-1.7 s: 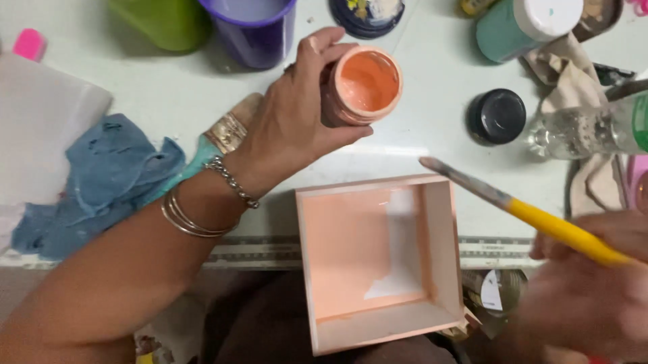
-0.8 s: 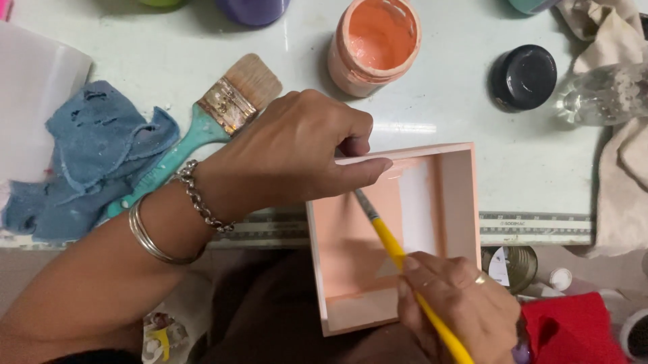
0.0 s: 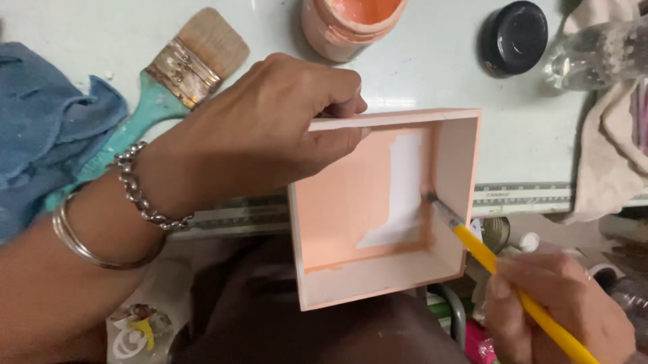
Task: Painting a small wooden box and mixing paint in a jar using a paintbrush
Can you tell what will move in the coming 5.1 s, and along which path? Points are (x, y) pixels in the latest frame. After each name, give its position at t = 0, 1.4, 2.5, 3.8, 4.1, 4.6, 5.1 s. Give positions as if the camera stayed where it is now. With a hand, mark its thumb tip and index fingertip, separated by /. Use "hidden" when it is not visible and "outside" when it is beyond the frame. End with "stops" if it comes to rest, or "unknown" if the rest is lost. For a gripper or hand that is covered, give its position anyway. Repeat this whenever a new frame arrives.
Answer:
small peach wooden box: (383, 205) (387, 191) (385, 186) (391, 192) (393, 193) (387, 206) (383, 257)
yellow-handled paintbrush: (521, 296) (524, 271) (456, 264) (512, 244) (541, 253) (552, 274) (599, 294)
left hand: (344, 132)/(324, 131) (351, 118)/(364, 121) (351, 120)/(356, 116) (361, 124)/(374, 117) (360, 124)/(374, 122) (358, 123)/(350, 110) (349, 235)/(336, 205)
right hand: (495, 274)/(494, 271) (525, 268)/(514, 263) (458, 263)/(452, 259) (503, 240)/(498, 231) (541, 249)/(522, 265) (578, 296)/(555, 266) (597, 312)/(591, 299)

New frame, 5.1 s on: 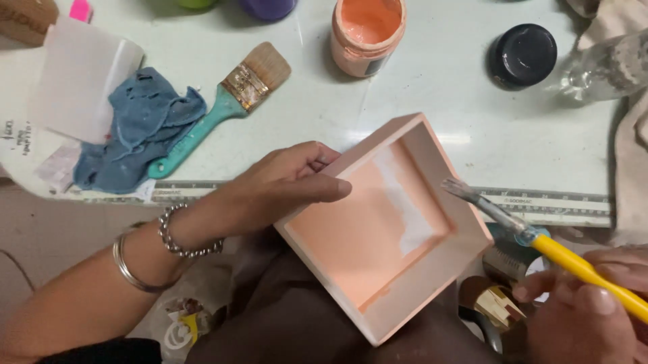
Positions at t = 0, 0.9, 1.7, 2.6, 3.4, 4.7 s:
small peach wooden box: (383, 227) (383, 237) (397, 243) (400, 245) (406, 234) (404, 221)
yellow-handled paintbrush: (597, 280) (471, 322) (478, 325) (507, 327) (469, 313) (543, 307)
left hand: (344, 189)/(346, 181) (345, 330)/(311, 252) (361, 331)/(325, 248) (373, 347)/(333, 232) (367, 330)/(329, 233) (354, 282)/(317, 252)
right hand: (594, 297)/(591, 287) (449, 300)/(462, 286) (461, 306)/(465, 290) (487, 301)/(492, 292) (445, 302)/(455, 288) (535, 296)/(528, 281)

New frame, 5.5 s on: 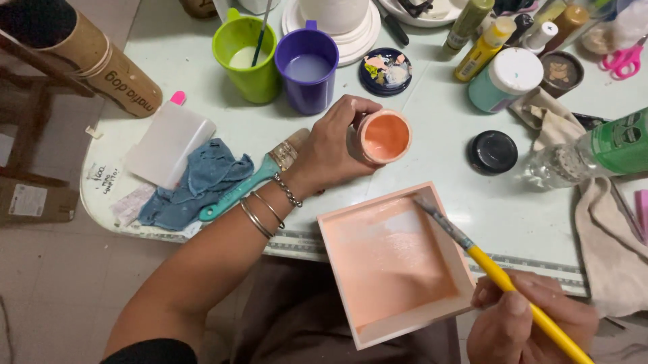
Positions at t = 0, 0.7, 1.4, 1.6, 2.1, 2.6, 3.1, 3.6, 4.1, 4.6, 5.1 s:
yellow-handled paintbrush: (524, 302) (493, 236) (468, 253) (467, 250) (472, 298) (454, 292) (398, 299) (408, 295) (440, 290) (398, 310) (411, 284)
open jar of peach paint: (381, 139) (390, 169) (391, 171) (390, 168) (382, 145) stops
left hand: (382, 160)/(376, 113) (388, 191)/(396, 138) (384, 190)/(396, 140) (382, 193)/(395, 137) (372, 179)/(365, 121) (339, 302)/(331, 216) (352, 322)/(323, 209) stops
right hand: (520, 297)/(528, 282) (433, 196)/(441, 189) (422, 199)/(427, 190) (422, 203)/(427, 195) (458, 281)/(468, 270) (429, 271)/(435, 259) (394, 284)/(386, 272) (386, 277)/(386, 265) (415, 269)/(417, 266) (386, 291)/(390, 284) (392, 268)/(398, 257)

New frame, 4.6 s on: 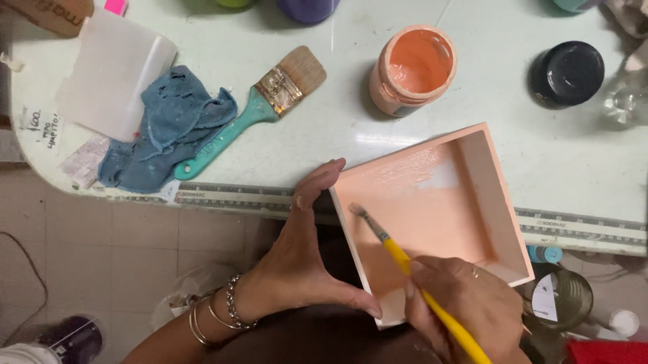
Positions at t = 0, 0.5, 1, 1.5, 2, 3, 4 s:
small peach wooden box: (429, 222) (430, 220) (431, 219) (428, 225) (429, 234) (437, 235) (441, 236)
yellow-handled paintbrush: (435, 306) (454, 273) (497, 280) (468, 301) (453, 339) (506, 351) (493, 339)
left hand: (374, 310)/(334, 171) (376, 310)/(333, 171) (375, 309)/(335, 171) (373, 314)/(337, 195) (373, 319)/(336, 214) (375, 320)/(339, 216) (378, 320)/(340, 205)
right hand: (419, 280)/(424, 272) (427, 249)/(436, 236) (469, 262)/(471, 251) (449, 288)/(452, 294) (447, 325)/(447, 303) (484, 331)/(495, 317) (478, 321)/(485, 304)

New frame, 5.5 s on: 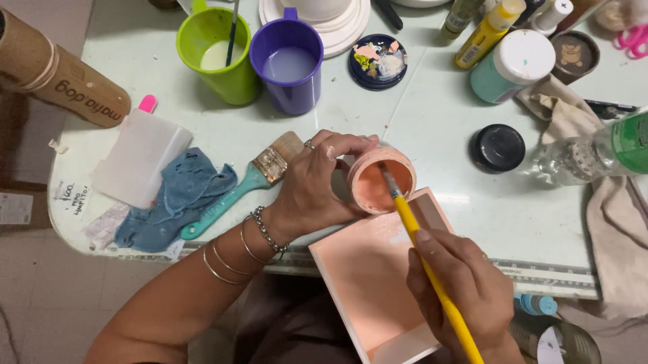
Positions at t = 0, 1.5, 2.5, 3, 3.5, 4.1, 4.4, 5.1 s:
small peach wooden box: (395, 279) (395, 279) (395, 279) (395, 279) (395, 279) (421, 312) (430, 310) (429, 302)
yellow-handled paintbrush: (439, 289) (472, 282) (494, 283) (519, 353) (478, 343) (548, 357) outside (468, 360)
open jar of peach paint: (381, 178) (384, 185) (386, 186) (365, 152) stops
left hand: (391, 199)/(363, 146) (395, 202)/(368, 151) (394, 207)/(370, 153) (372, 189)/(342, 125) (342, 244)/(319, 225) (347, 289)/(336, 263) (359, 280)/(367, 241) (357, 269)/(369, 242)
right hand: (416, 253)/(423, 237) (436, 247)/(441, 229) (447, 245)/(454, 233) (511, 338)/(507, 320) (453, 326)/(451, 308) (527, 345)/(525, 333) (486, 338)/(489, 324) (441, 338)/(438, 319)

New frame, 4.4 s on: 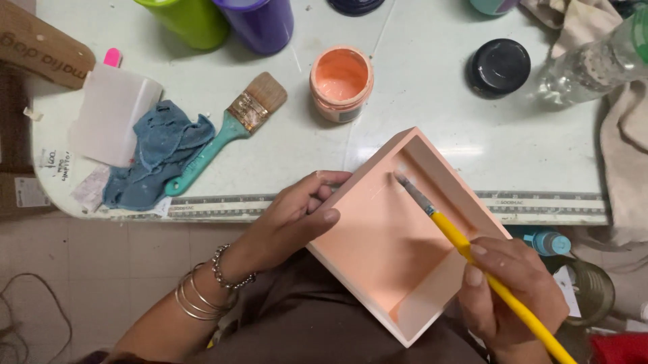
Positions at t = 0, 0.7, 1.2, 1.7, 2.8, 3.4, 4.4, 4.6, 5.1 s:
small peach wooden box: (405, 234) (403, 226) (399, 222) (398, 236) (380, 208) stops
yellow-handled paintbrush: (498, 287) (451, 283) (489, 276) (546, 169) (485, 189) (478, 157) (477, 199) (548, 238) (462, 278)
open jar of peach paint: (340, 84) (340, 84) (340, 84) (340, 84) (339, 96) (346, 105) (342, 98) (336, 90) (335, 90)
left hand: (334, 213)/(350, 179) (331, 202)/(351, 179) (331, 202)/(350, 178) (332, 207)/(350, 181) (349, 123)/(303, 44) (351, 131)/(315, 59) (354, 133)/(313, 61) (347, 130)/(302, 58) (309, 227)/(290, 217)
right hand: (474, 263)/(477, 249) (425, 266)/(421, 247) (463, 258)/(461, 248) (501, 154)/(501, 137) (458, 167)/(464, 155) (411, 126)/(425, 132) (430, 167)/(442, 155) (530, 229)/(539, 224) (454, 265)/(449, 248)

